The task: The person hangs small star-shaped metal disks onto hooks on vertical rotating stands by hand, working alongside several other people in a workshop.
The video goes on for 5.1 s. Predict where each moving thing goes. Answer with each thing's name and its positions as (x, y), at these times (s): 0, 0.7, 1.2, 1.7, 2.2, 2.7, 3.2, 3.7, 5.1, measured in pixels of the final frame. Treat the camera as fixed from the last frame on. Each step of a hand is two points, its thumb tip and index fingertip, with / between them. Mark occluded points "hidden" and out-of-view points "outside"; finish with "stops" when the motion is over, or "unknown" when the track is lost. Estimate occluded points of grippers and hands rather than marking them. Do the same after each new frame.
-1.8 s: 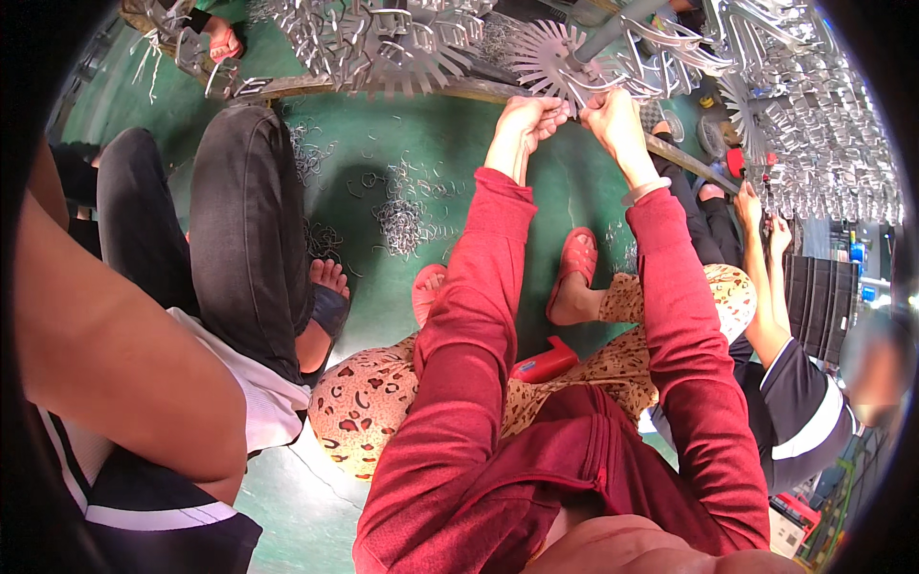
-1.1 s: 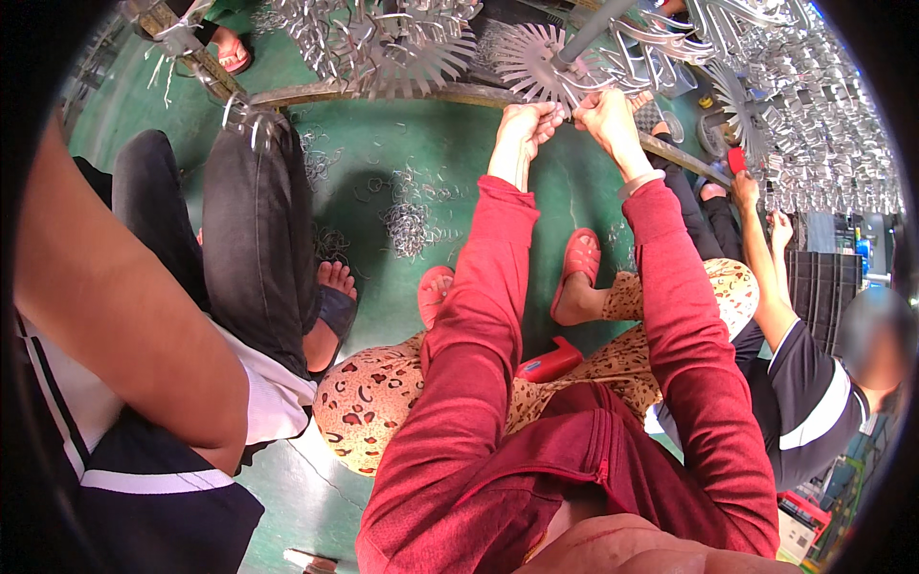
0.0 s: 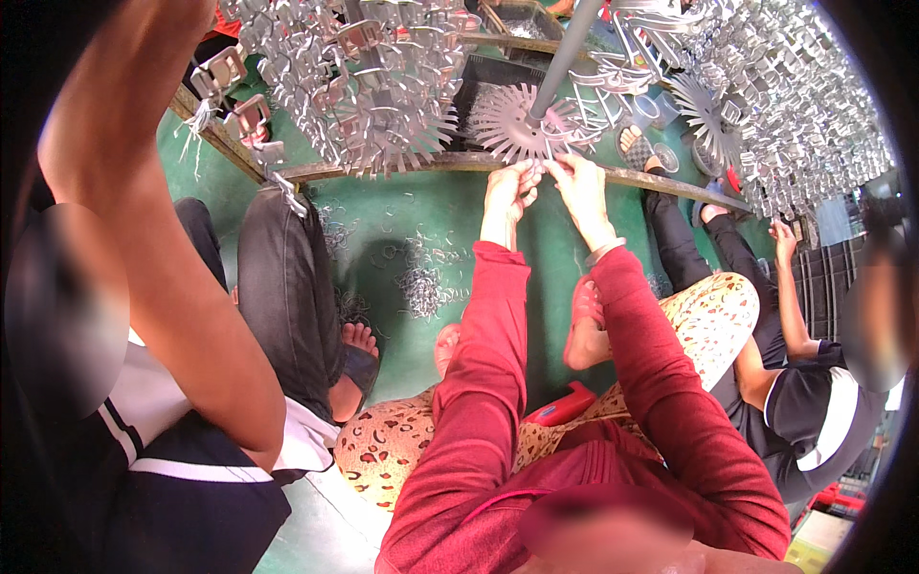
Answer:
chain of curved silver brackets: (610, 79) (719, 19) hidden hidden hidden hidden hidden hidden hidden
left hand: (522, 162)/(531, 164) (513, 160)/(517, 164) (511, 165)/(518, 163) (509, 165)/(518, 167) (507, 180)/(513, 176) (503, 183)/(509, 180) (501, 195)/(505, 195) (502, 195)/(504, 194) (490, 189)/(491, 186)
right hand: (549, 162)/(556, 153) (562, 136)/(562, 125) (635, 286)/(632, 271) (652, 319)/(644, 300) (666, 379)/(656, 358) (662, 395)/(652, 377) unknown

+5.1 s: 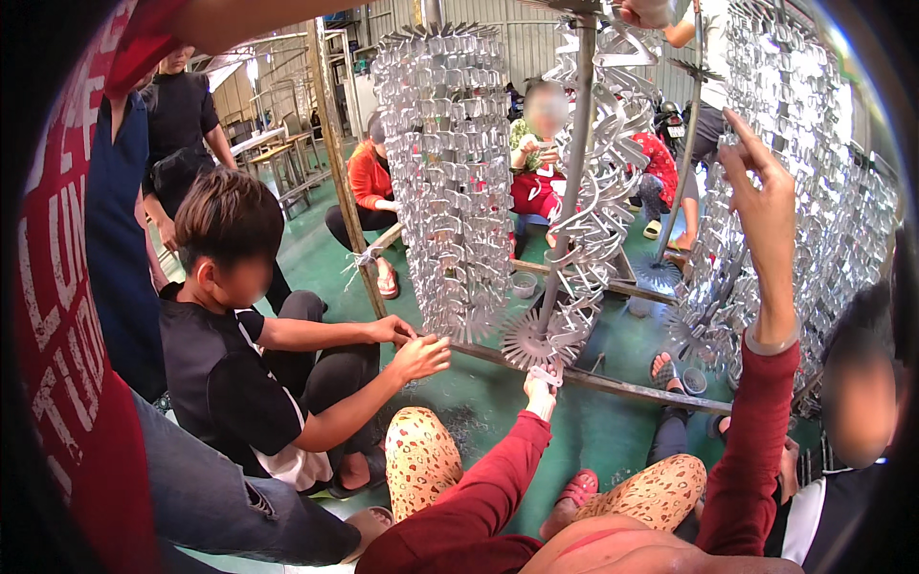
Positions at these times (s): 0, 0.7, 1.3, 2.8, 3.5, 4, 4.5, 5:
metal rack pole with star-shaped disks: (574, 179) (574, 179) (574, 179) (600, 190) (627, 167) (626, 174) (619, 168) (610, 178)
chain of curved silver brackets: (592, 208) (567, 198) (591, 189) (579, 193) (571, 199) (554, 208) (548, 216) (577, 228)
left hand: (539, 366)/(541, 365) (552, 375)/(546, 370) (543, 375)/(541, 367) (482, 342)/(483, 337) (605, 6)/outside outside outside (617, 35)/(618, 29)
right hand: (730, 147)/(730, 113) (691, 101)/(685, 92) (676, 93)/(677, 79) (683, 65)/(679, 50) (737, 15)/outside (765, 49)/(760, 32) (733, 26)/(724, 10) (680, 20)/(663, 14)

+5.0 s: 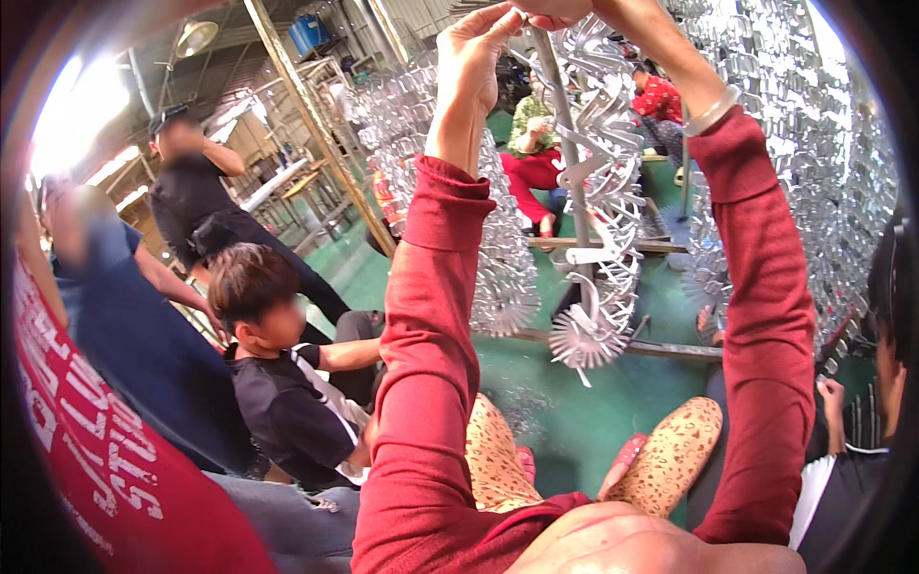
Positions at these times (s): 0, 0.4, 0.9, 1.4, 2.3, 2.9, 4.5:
metal rack pole with star-shaped disks: (572, 165) (570, 161) (563, 162) (567, 168) (553, 164) (541, 300) (541, 300)
chain of curved silver brackets: (586, 201) (607, 168) (617, 173) (618, 180) (610, 166) (599, 199) (567, 294)
left hand: (524, 18)/(526, 8) (549, 7)/outside outside outside (527, 4)/(531, 6) (531, 79)/(519, 62) (557, 127)/(541, 97)
right hand: outside outside outside outside outside (640, 118)/(636, 101) (581, 371)/(598, 334)

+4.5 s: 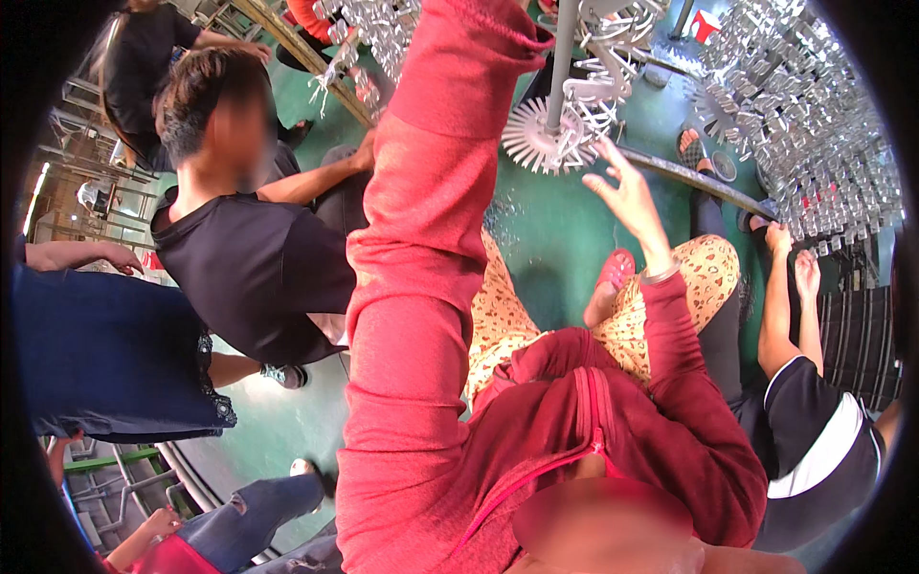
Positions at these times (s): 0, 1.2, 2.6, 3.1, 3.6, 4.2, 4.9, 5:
chain of curved silver brackets: (600, 79) (581, 32) (602, 78) (599, 90) (603, 86) (596, 54) (598, 102) (598, 102)
right hand: (587, 178)/(603, 137) (537, 157)/(533, 135) (618, 167)/(631, 145) (558, 173)/(575, 161) (555, 180)/(547, 165) (552, 175)/(537, 166) (576, 185)/(573, 173) (576, 184)/(574, 173)

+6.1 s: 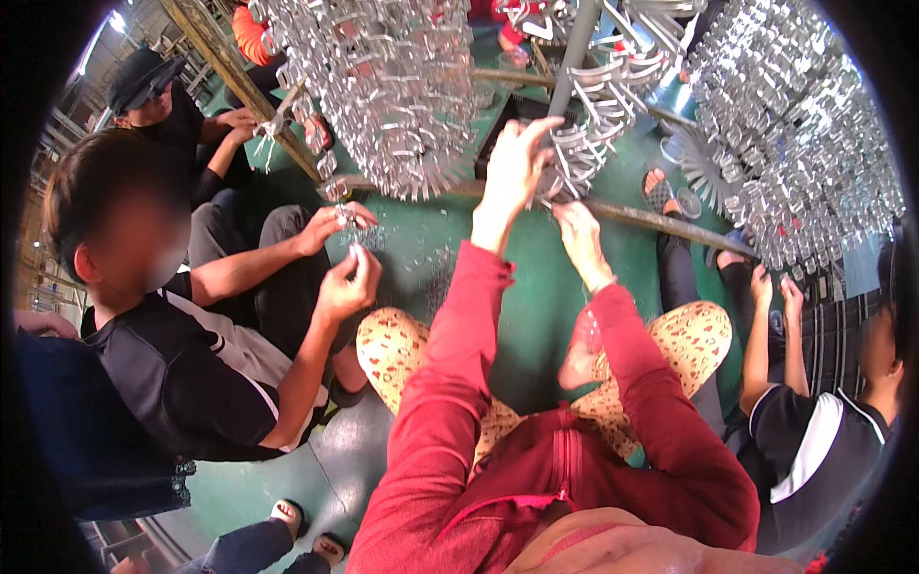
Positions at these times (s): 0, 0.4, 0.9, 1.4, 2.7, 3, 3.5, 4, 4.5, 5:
chain of curved silver brackets: (592, 100) (578, 144) (553, 198) (567, 194) hidden hidden hidden hidden (575, 181) (583, 168)
small wire hook: hidden hidden hidden hidden hidden hidden hidden hidden (475, 273) (561, 239)
left hand: (547, 156)/(554, 128) (545, 133)/(549, 129) (462, 210)/(459, 207) (470, 299)/(468, 297) (462, 296)/(461, 294) (464, 298)/(463, 295) (464, 315)/(461, 312) (473, 292)/(472, 291) (493, 284)/(495, 280) (555, 236)/(558, 231)
right hand: (562, 216)/(557, 208) (560, 215)/(555, 206) (554, 220)/(550, 207) (557, 225)/(553, 212) (567, 209)/(565, 200) (563, 215)/(561, 208) (561, 214)/(559, 208) (563, 214)/(561, 207) (562, 219)/(561, 212) (572, 233)/(570, 226)

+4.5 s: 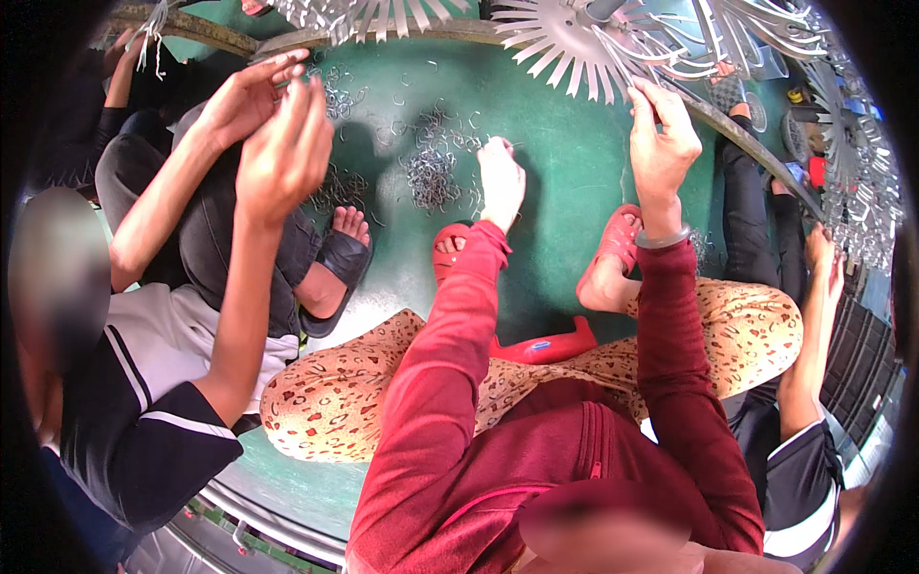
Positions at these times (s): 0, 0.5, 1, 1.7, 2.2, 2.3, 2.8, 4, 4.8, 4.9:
chain of curved silver brackets: (668, 43) (687, 29) (685, 24) (694, 20) (719, 35) (719, 26) (729, 18) (719, 10) outside outside
small wire hook: (485, 139) (626, 120) (630, 115) (633, 121) (653, 113) (651, 106) (643, 99) (636, 93) hidden hidden
left hand: (510, 156)/(513, 150) (619, 114)/(622, 106) (625, 111)/(630, 105) (624, 121)/(630, 116) (592, 98)/(603, 103) (592, 81)/(606, 91) (601, 77)/(610, 85) (593, 74)/(599, 79) (645, 90)/(636, 72) (638, 90)/(629, 72)
right hand: (637, 94)/(637, 83) (650, 120)/(649, 108) (647, 121)/(644, 110) (632, 129)/(644, 117) (653, 119)/(660, 112) (651, 112)/(659, 106) (645, 107)/(653, 96) (637, 106)/(642, 98) (614, 125)/(621, 110) (644, 131)/(653, 107)

